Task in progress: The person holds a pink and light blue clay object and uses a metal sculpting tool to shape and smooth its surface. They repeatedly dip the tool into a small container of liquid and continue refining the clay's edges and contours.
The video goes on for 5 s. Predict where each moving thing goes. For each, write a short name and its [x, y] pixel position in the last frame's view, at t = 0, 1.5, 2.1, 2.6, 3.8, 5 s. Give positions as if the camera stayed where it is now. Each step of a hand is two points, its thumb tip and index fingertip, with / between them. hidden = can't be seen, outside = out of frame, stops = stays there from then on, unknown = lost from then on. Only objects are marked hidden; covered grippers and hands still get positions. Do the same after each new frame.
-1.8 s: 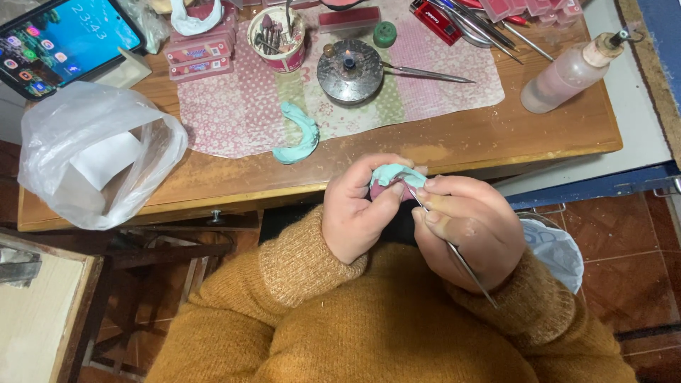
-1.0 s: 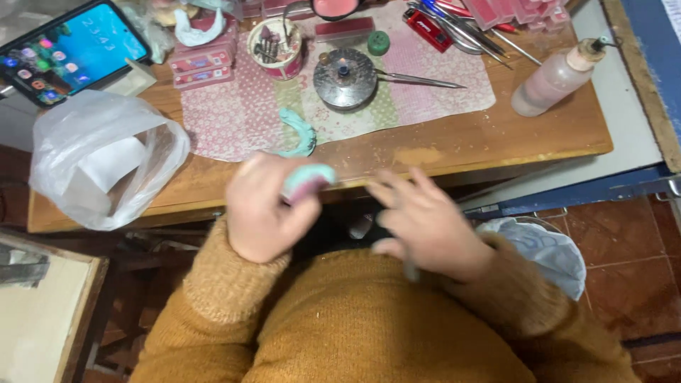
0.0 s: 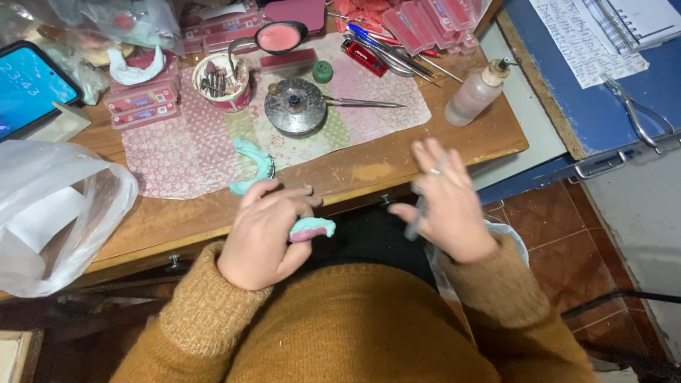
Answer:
light blue dental model with pink wax: [311, 229] [289, 196] [292, 172] [286, 162] [272, 159] [271, 164]
flat metal scalpel: [424, 202] [405, 170] [382, 116] [396, 115] stops
translucent squeeze bottle with nozzle: [476, 95] [476, 95] [476, 95] [504, 76] [451, 70] [451, 70]
thin double-ended metal sculpting tool: hidden hidden hidden hidden [399, 47] [365, 107]
left hand: [307, 231]/[304, 212] [289, 207]/[290, 177] [291, 176]/[282, 157] [279, 163]/[271, 140] [274, 190]/[263, 170] [290, 198]/[271, 163]
right hand: [390, 212]/[420, 189] [411, 199]/[402, 154] [393, 139]/[391, 141] [471, 94]/[532, 57] [420, 85]/[417, 78] [345, 99]/[333, 93]

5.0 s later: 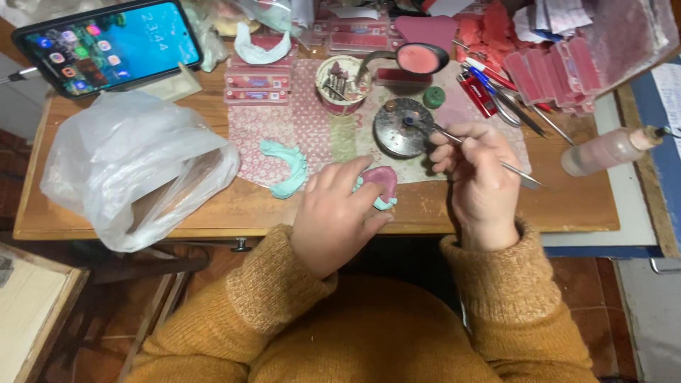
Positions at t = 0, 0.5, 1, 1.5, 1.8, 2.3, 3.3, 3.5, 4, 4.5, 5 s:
left hand: [385, 223]/[382, 186] [378, 217]/[382, 181] [379, 217]/[384, 181] [377, 210]/[378, 184] [382, 209]/[389, 181] [377, 206]/[386, 177] stops
right hand: [467, 141]/[455, 131] [479, 140]/[462, 135] [486, 138]/[464, 134] [484, 140]/[462, 136] [486, 140]/[463, 137] [485, 141]/[463, 138] [485, 142]/[462, 138] [484, 142]/[462, 138] [486, 142]/[463, 138] [485, 141]/[461, 138] [478, 145]/[450, 134]

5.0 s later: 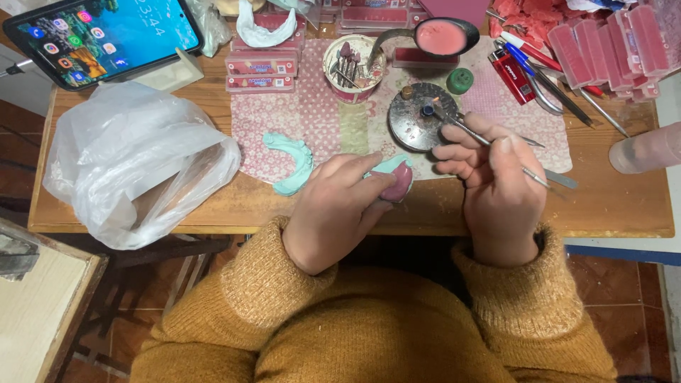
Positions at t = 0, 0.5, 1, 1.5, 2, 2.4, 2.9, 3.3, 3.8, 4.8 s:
thin double-ended metal sculpting tool: [500, 152] [483, 223] [483, 224] [484, 233] [481, 242] [508, 157] [497, 155] [496, 155] [497, 157] [489, 230]
left hand: [384, 204]/[395, 175] [385, 201]/[397, 178] [384, 203]/[393, 179] [386, 203]/[390, 182] [386, 206]/[389, 184] [397, 220]/[386, 195] [391, 222]/[396, 187] [390, 222]/[399, 184] [391, 223]/[399, 186] [391, 222]/[395, 192]
right hand: [506, 138]/[474, 124] [452, 199]/[439, 195] [451, 202]/[438, 200] [450, 210]/[437, 209] [447, 217]/[435, 219] [486, 136]/[471, 125] [488, 140]/[469, 122] [488, 142]/[469, 125] [490, 144]/[470, 125] [461, 208]/[447, 205]

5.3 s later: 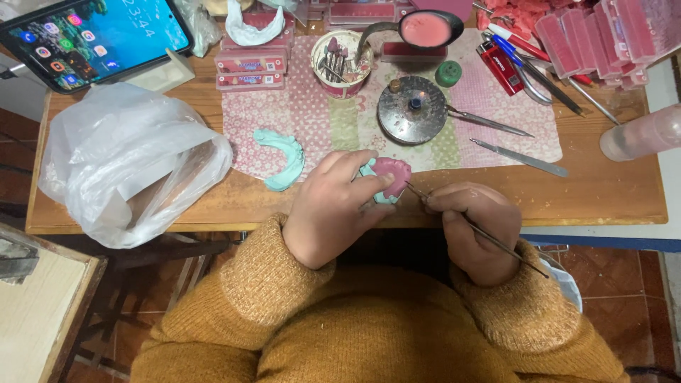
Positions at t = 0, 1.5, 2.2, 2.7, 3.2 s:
light blue dental model with pink wax: [388, 179] [403, 180] [392, 173] [386, 169] [278, 206]
thin double-ended metal sculpting tool: [477, 229] [582, 48] hidden hidden hidden
blue-capped ballpoint pen: [519, 62] [519, 62] outside outside hidden
left hand: [385, 212]/[388, 182] [400, 209]/[399, 179] [390, 206]/[391, 173] [385, 199]/[384, 167] [294, 234]/[276, 209]
right hand: [449, 209]/[436, 204] [576, 50]/[592, 46] [546, 9]/[584, 3] [546, 62]/[551, 62] [518, 148]/[512, 136]

